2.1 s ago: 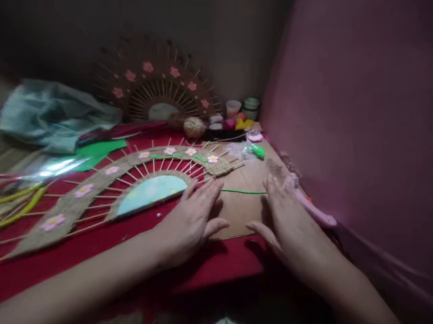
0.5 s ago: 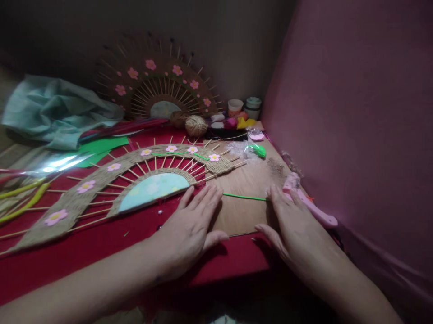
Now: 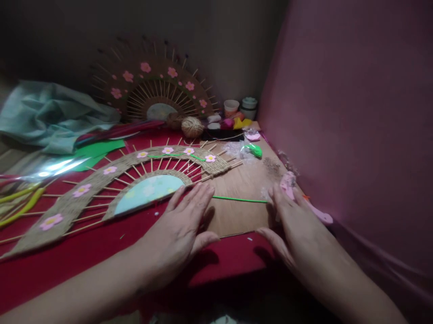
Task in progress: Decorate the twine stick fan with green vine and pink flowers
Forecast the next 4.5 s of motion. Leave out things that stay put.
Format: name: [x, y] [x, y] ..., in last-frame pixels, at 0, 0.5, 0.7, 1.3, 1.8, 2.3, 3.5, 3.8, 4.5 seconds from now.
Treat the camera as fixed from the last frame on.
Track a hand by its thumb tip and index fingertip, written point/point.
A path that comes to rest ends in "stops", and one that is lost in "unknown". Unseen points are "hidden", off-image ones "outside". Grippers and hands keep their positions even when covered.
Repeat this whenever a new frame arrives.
thin green clay vine strand: [240, 200] [241, 201] [238, 201] [231, 205] [228, 197] [234, 204] [233, 205] [233, 204] [152, 193]
left hand: [218, 231]/[214, 188] [226, 238]/[221, 196] [219, 231]/[216, 189] [230, 266]/[225, 210] [211, 211]/[206, 171] [225, 251]/[221, 199] [207, 198]/[206, 206] [206, 197]/[205, 205] [115, 182]/[123, 187]
right hand: [262, 222]/[270, 190] [240, 230]/[261, 195] [243, 223]/[264, 190] [225, 248]/[238, 208] [236, 222]/[251, 186] [237, 221]/[249, 190] [265, 199]/[265, 209] [262, 200]/[260, 206] [188, 182]/[184, 186]

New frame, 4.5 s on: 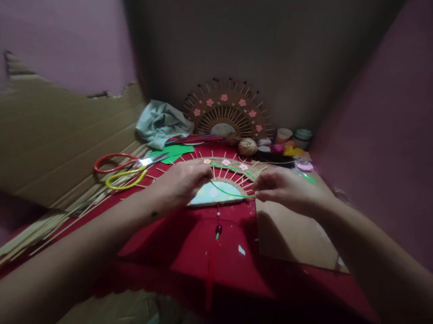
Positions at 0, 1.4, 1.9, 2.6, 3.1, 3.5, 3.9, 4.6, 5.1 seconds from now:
thin green clay vine strand: [230, 194] [181, 175] [182, 176] [188, 172] stops
left hand: [210, 179]/[211, 184] [163, 168]/[168, 171] [165, 169]/[170, 171] [168, 168]/[173, 170] [171, 168]/[174, 171] stops
right hand: [258, 193]/[255, 196] [200, 165]/[193, 164] [202, 166]/[198, 168] [208, 165]/[207, 166] [212, 162]/[210, 164] [210, 164]/[210, 166] [212, 162]/[211, 164] [216, 163]/[211, 166] [215, 165]/[209, 169]

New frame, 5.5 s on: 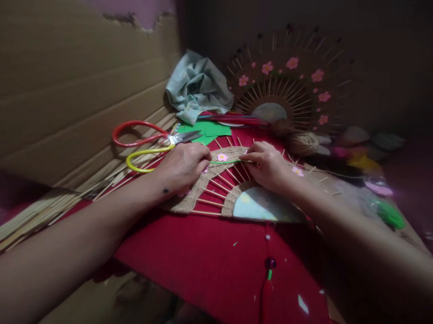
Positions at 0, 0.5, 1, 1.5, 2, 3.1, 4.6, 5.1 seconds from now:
thin green clay vine strand: [225, 163] [219, 162] [218, 164] [216, 168] [215, 169] [208, 173] stops
left hand: [206, 160]/[210, 163] [208, 160]/[211, 162] [209, 165]/[211, 166] [206, 173]/[207, 171] [201, 170]/[204, 173] [199, 170]/[200, 175] [196, 163]/[201, 166] [196, 163]/[201, 166]
right hand: [250, 161]/[237, 161] [226, 159]/[226, 165] [232, 159]/[231, 162] [233, 159]/[229, 162] [231, 159]/[228, 163] [212, 173]/[209, 177] [211, 177]/[203, 179] [211, 177]/[206, 178]

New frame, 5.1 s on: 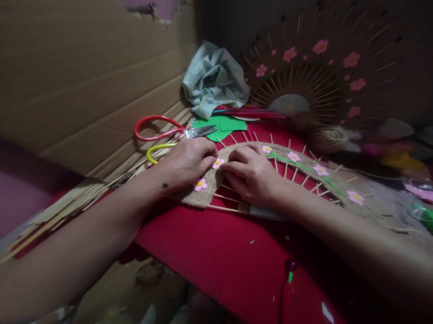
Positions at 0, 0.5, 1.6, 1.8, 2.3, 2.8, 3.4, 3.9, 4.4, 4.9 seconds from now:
thin green clay vine strand: [223, 168] [228, 166] [249, 157] [259, 154] [267, 154] [277, 154] [298, 154] [283, 152] [281, 152] [273, 153]
left hand: [212, 157]/[216, 160] [219, 168]/[223, 174] [223, 175]/[230, 172] [226, 171]/[237, 162] [232, 167]/[237, 159] [242, 161]/[246, 157] [250, 160]/[258, 154] [249, 161]/[256, 155] [248, 161]/[256, 157] [236, 141]/[236, 141]
right hand: [228, 171]/[222, 173] [232, 175]/[227, 177] [250, 170]/[239, 169] [257, 169]/[249, 173] [265, 174]/[256, 177] [284, 218]/[274, 215] [288, 178]/[274, 167] [272, 164]/[259, 158] [269, 163]/[255, 158] [273, 163]/[262, 161]

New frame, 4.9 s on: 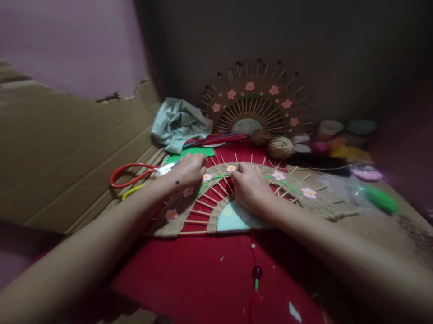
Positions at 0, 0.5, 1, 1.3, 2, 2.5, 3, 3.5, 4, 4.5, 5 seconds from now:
thin green clay vine strand: [214, 179] [207, 197] [207, 197] [207, 197] [206, 203] stops
left hand: [204, 168]/[206, 167] [201, 160]/[199, 162] [192, 155]/[207, 169] [199, 178]/[208, 180] [200, 179]/[210, 181] [200, 180]/[210, 180] [200, 182]/[215, 182] stops
right hand: [236, 181]/[230, 180] [233, 183]/[231, 185] [237, 196]/[233, 198] [240, 198]/[235, 199] [215, 211]/[211, 200] [216, 212]/[209, 197] [214, 214]/[205, 200] [213, 217]/[207, 208] [214, 219]/[203, 210] [216, 224]/[205, 215] [219, 221]/[212, 217]

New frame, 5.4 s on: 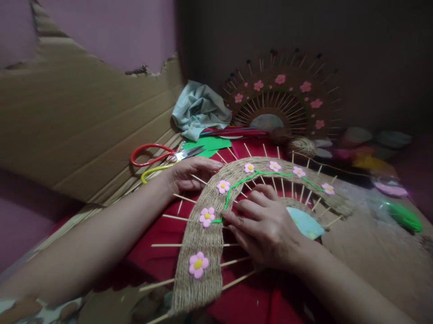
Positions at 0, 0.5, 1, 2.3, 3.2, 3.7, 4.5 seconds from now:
left hand: [220, 171]/[234, 173] [220, 171]/[235, 172] [221, 171]/[235, 173] [223, 170]/[239, 168] [227, 174]/[242, 176] [230, 172]/[242, 172] [226, 170]/[245, 169]
right hand: [233, 225]/[223, 218] [230, 239]/[219, 228] [231, 231]/[227, 227] [250, 198]/[240, 183] [257, 191]/[252, 176] [248, 192]/[243, 179] [252, 188]/[249, 172]

